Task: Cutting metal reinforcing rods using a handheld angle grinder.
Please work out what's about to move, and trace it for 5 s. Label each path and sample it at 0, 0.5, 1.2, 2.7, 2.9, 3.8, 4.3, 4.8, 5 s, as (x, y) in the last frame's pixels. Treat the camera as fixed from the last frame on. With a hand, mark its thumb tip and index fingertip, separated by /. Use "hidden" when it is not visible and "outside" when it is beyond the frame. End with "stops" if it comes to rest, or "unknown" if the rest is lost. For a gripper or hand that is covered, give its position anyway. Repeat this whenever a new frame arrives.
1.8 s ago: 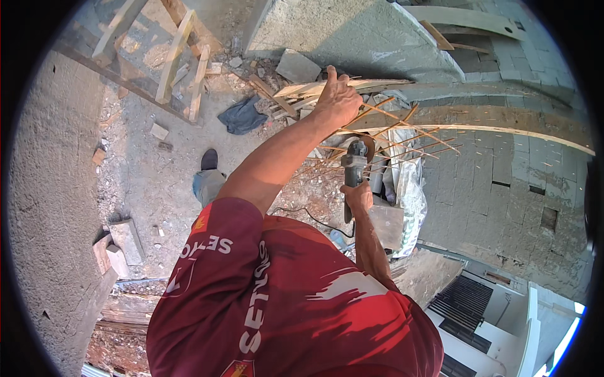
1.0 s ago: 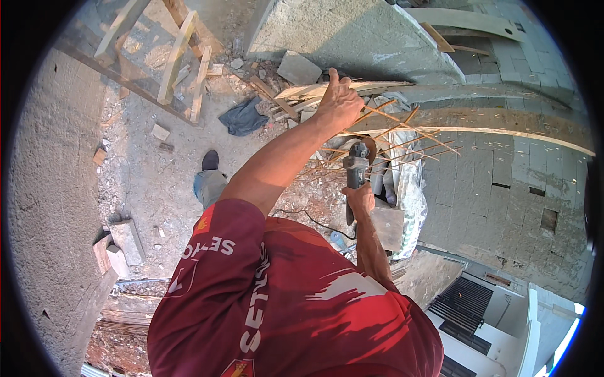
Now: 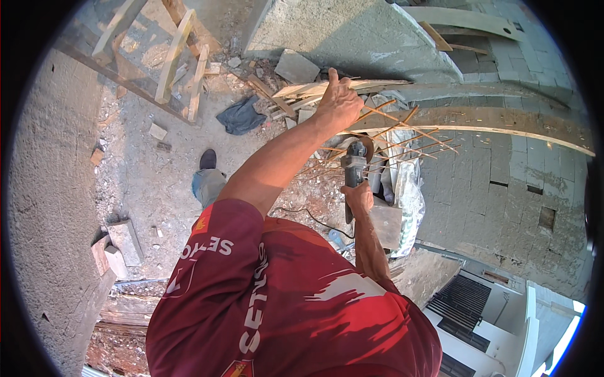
angle grinder: (354, 165) (354, 163) (355, 164) (313, 170) (313, 167) (322, 172) stops
rusty rebar mesh: (388, 139) (387, 138) (389, 138) (370, 145) stops
left hand: (352, 103)/(345, 106) (353, 102)/(346, 107) (353, 104)/(346, 107) (324, 87)/(314, 83) (324, 86)/(314, 82) (338, 96)/(329, 96) stops
right hand: (343, 190)/(359, 187) (344, 188)/(359, 186) (343, 189)/(358, 186) (303, 191)/(313, 188) (304, 189)/(315, 186) (312, 192)/(326, 190) stops

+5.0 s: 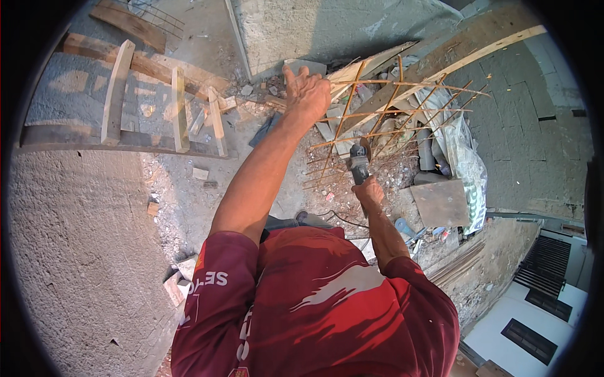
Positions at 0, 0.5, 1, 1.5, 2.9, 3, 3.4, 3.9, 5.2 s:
angle grinder: (359, 164) (366, 164) (366, 163) (365, 164) (367, 164) (367, 162) (365, 163) (365, 161) (359, 215)
rusty rebar mesh: (381, 117) (377, 122) (376, 122) (376, 122) (376, 120) (375, 120) (376, 116) (376, 115) (378, 132)
right hand: (354, 189)/(370, 182) (362, 189)/(376, 182) (364, 189)/(378, 182) (363, 189)/(377, 183) (366, 189)/(379, 182) (366, 188)/(379, 181) (363, 189)/(377, 181) (362, 188)/(375, 181) (351, 238)/(364, 235)

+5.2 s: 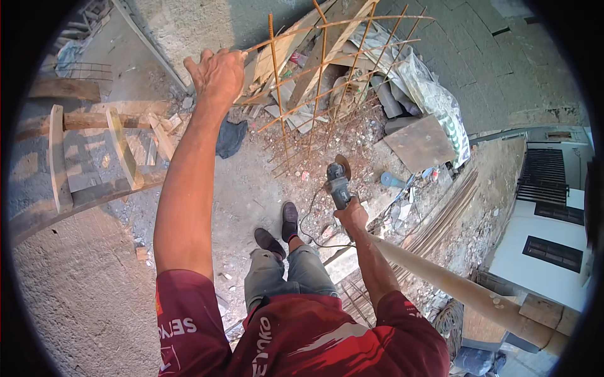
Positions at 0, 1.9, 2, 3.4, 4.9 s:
angle grinder: (338, 186) (316, 152) (316, 151) hidden hidden
rusty rebar mesh: (321, 90) (309, 101) (309, 100) (333, 73) (333, 75)
left hand: (241, 58)/(236, 62) (232, 51)/(227, 55) (234, 51)/(228, 55) (254, 46)/(254, 41) (252, 44)/(252, 40)
right hand: (338, 212)/(351, 203) (316, 175)/(329, 165) (316, 175)/(329, 165) (327, 171)/(340, 160) (327, 171)/(340, 159)

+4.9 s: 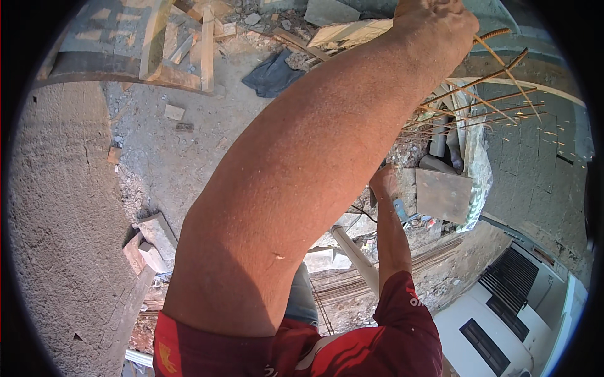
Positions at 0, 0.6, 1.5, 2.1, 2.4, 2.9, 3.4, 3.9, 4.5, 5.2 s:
angle grinder: hidden hidden (376, 158) (377, 159) (359, 174) (350, 156) (348, 146) (350, 137) stops
rusty rebar mesh: (455, 102) (457, 103) (452, 101) (441, 103) (418, 108) (407, 111) (398, 115) stops
left hand: (455, 23)/(448, 16) (455, 23)/(450, 17) (453, 23)/(448, 13) (447, 30)/(441, 19) (437, 11)/(417, 2) unknown
right hand: (368, 173)/(385, 169) (368, 172)/(385, 168) (366, 172)/(382, 168) (364, 184)/(381, 180) (349, 196)/(364, 192) (341, 177)/(354, 176) (336, 165)/(349, 164) (337, 156)/(349, 154) stops

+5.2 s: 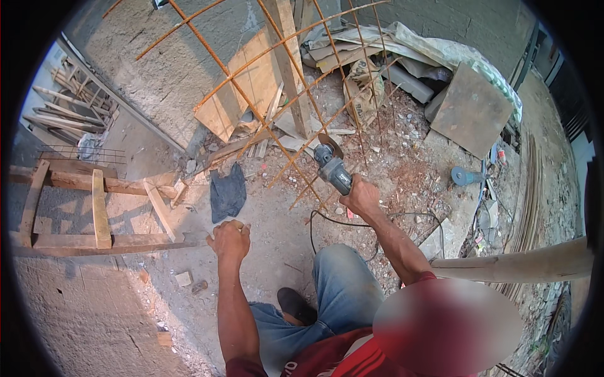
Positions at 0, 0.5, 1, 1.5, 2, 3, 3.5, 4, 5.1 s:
angle grinder: (332, 169) (333, 169) (337, 167) (339, 164) (340, 163) (346, 158) stops
rusty rebar mesh: (302, 80) (302, 80) (302, 80) (302, 80) (308, 86) (311, 72) (309, 70) (311, 74) (313, 76)
left hand: (247, 228)/(242, 230) (244, 228)/(239, 231) (236, 231)/(232, 233) (229, 177)/(220, 169) (244, 153)/(247, 153) (250, 148)/(253, 151) stops
right hand: (345, 198)/(355, 183) (346, 198)/(356, 180) (350, 195)/(359, 180) (351, 195)/(361, 178) (352, 194)/(363, 178) (358, 188)/(370, 169) stops

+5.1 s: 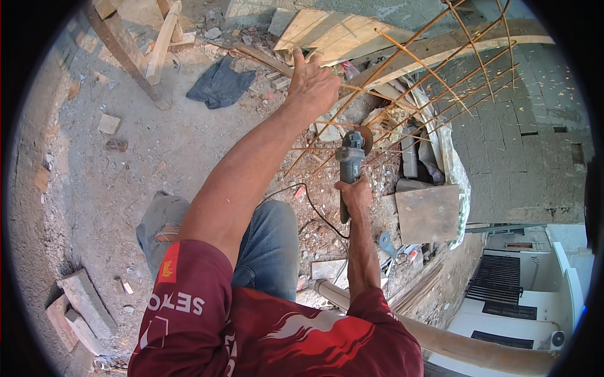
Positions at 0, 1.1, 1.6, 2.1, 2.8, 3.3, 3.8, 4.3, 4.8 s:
angle grinder: (350, 157) (351, 158) (342, 178) (320, 180) (357, 194) (366, 213) (314, 188) (311, 178) (312, 176)
rusty rebar mesh: (401, 99) (396, 101) (388, 106) (385, 106) (360, 125) (360, 125) (360, 125) (378, 94) (376, 93)
left hand: (328, 86)/(321, 91) (326, 85)/(323, 89) (325, 81)/(319, 86) (316, 82)/(312, 84) (286, 202)/(303, 185) (286, 256)/(286, 255) (286, 61)/(268, 42) (317, 81)/(319, 76) (310, 74)/(305, 73)
right hand: (339, 186)/(355, 182) (338, 186)/(355, 182) (331, 205)/(347, 201) (310, 205)/(325, 201) (342, 219)/(353, 216) (348, 234)/(360, 232) (305, 212)/(319, 208) (302, 202)/(315, 200) (303, 200)/(315, 198)

